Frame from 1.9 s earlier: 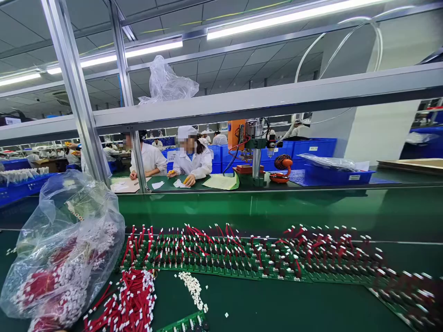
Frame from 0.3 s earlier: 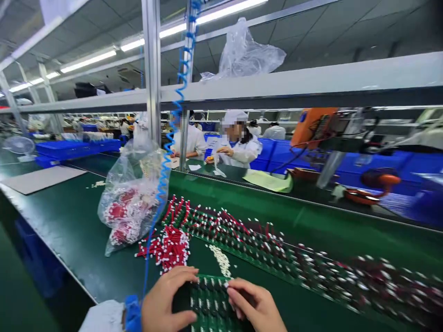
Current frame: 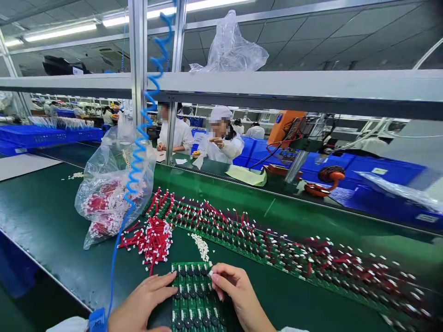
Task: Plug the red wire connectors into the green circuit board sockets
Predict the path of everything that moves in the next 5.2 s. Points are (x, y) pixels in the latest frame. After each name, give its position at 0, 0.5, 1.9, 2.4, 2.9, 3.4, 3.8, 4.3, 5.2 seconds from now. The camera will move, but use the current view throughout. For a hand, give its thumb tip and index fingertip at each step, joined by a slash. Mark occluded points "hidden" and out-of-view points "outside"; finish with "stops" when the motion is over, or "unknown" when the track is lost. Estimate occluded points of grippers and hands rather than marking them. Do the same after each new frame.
green circuit board panel: (196, 302) (205, 309) (196, 294) (187, 282) (187, 282) (187, 282) (194, 289) (197, 289) (202, 292)
red wire with white connectors: (213, 276) (197, 276) (181, 255) (173, 256) (172, 283) (176, 293) (203, 265) (184, 257) (181, 254)
left hand: (166, 331)/(179, 291) outside/(178, 254) (185, 326)/(194, 298) (173, 295)/(177, 288) (167, 283)/(169, 307) (174, 291)/(173, 319) (193, 327)/(204, 282) outside/(212, 302) outside/(213, 306)
right hand: (210, 269)/(210, 278) (194, 276)/(195, 284) (181, 253)/(183, 261) (178, 259)/(168, 263) (169, 283)/(165, 285) (178, 285)/(182, 298) (203, 259)/(202, 266) (182, 254)/(184, 263) (178, 251)/(185, 263)

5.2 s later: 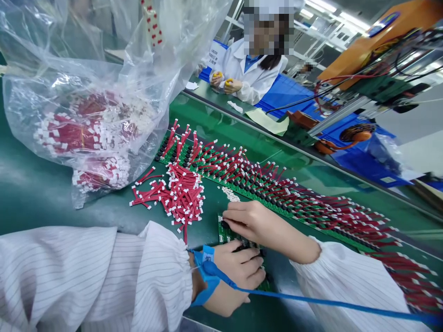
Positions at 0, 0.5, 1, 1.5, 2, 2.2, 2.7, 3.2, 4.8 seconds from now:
left hand: (254, 301)/(265, 272) (258, 297)/(262, 271) (254, 295)/(262, 270) (258, 299)/(262, 270) (252, 294)/(262, 268) (251, 294)/(262, 268) stops

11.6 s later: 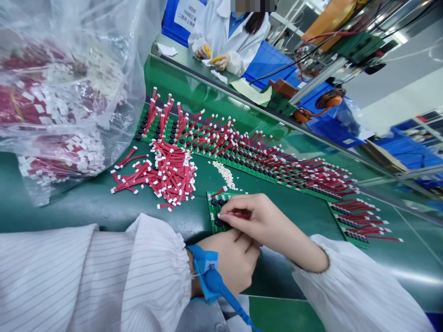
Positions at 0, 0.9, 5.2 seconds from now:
green circuit board panel: (224, 217) (221, 212) (237, 223)
red wire with white connectors: (237, 215) (223, 212) (336, 282)
left hand: (252, 264)/(255, 245) (248, 254)/(248, 246) (272, 291)/(273, 271)
right hand: (223, 213)/(224, 222) (220, 215)/(222, 221) (341, 279)/(318, 278)

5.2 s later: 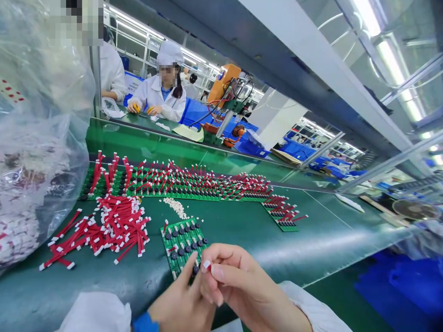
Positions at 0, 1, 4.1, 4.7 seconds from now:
red wire with white connectors: (210, 267) (206, 258) (179, 243) (179, 243)
red wire with white connectors: hidden hidden (202, 248) (218, 289)
left hand: (217, 303)/(219, 283) (212, 322)/(209, 292) (206, 320)/(206, 301) (210, 294)/(203, 297)
right hand: (209, 264)/(205, 270) (196, 253)/(201, 267) (187, 253)/(192, 258) (206, 286)/(207, 298)

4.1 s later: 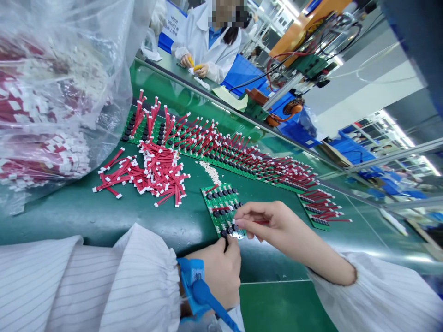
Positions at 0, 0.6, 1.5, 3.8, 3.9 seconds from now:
green circuit board panel: (224, 211) (238, 215) (238, 220) hidden (222, 219)
red wire with white connectors: (252, 221) (272, 265) (244, 237) (226, 229) (226, 229)
left hand: (234, 279)/(234, 265) (261, 267)/(250, 266) (234, 209)/(226, 221) unknown
right hand: (233, 221)/(236, 227) (257, 259)/(256, 269) (237, 235)/(234, 242) (221, 227)/(219, 239) (221, 227)/(219, 238)

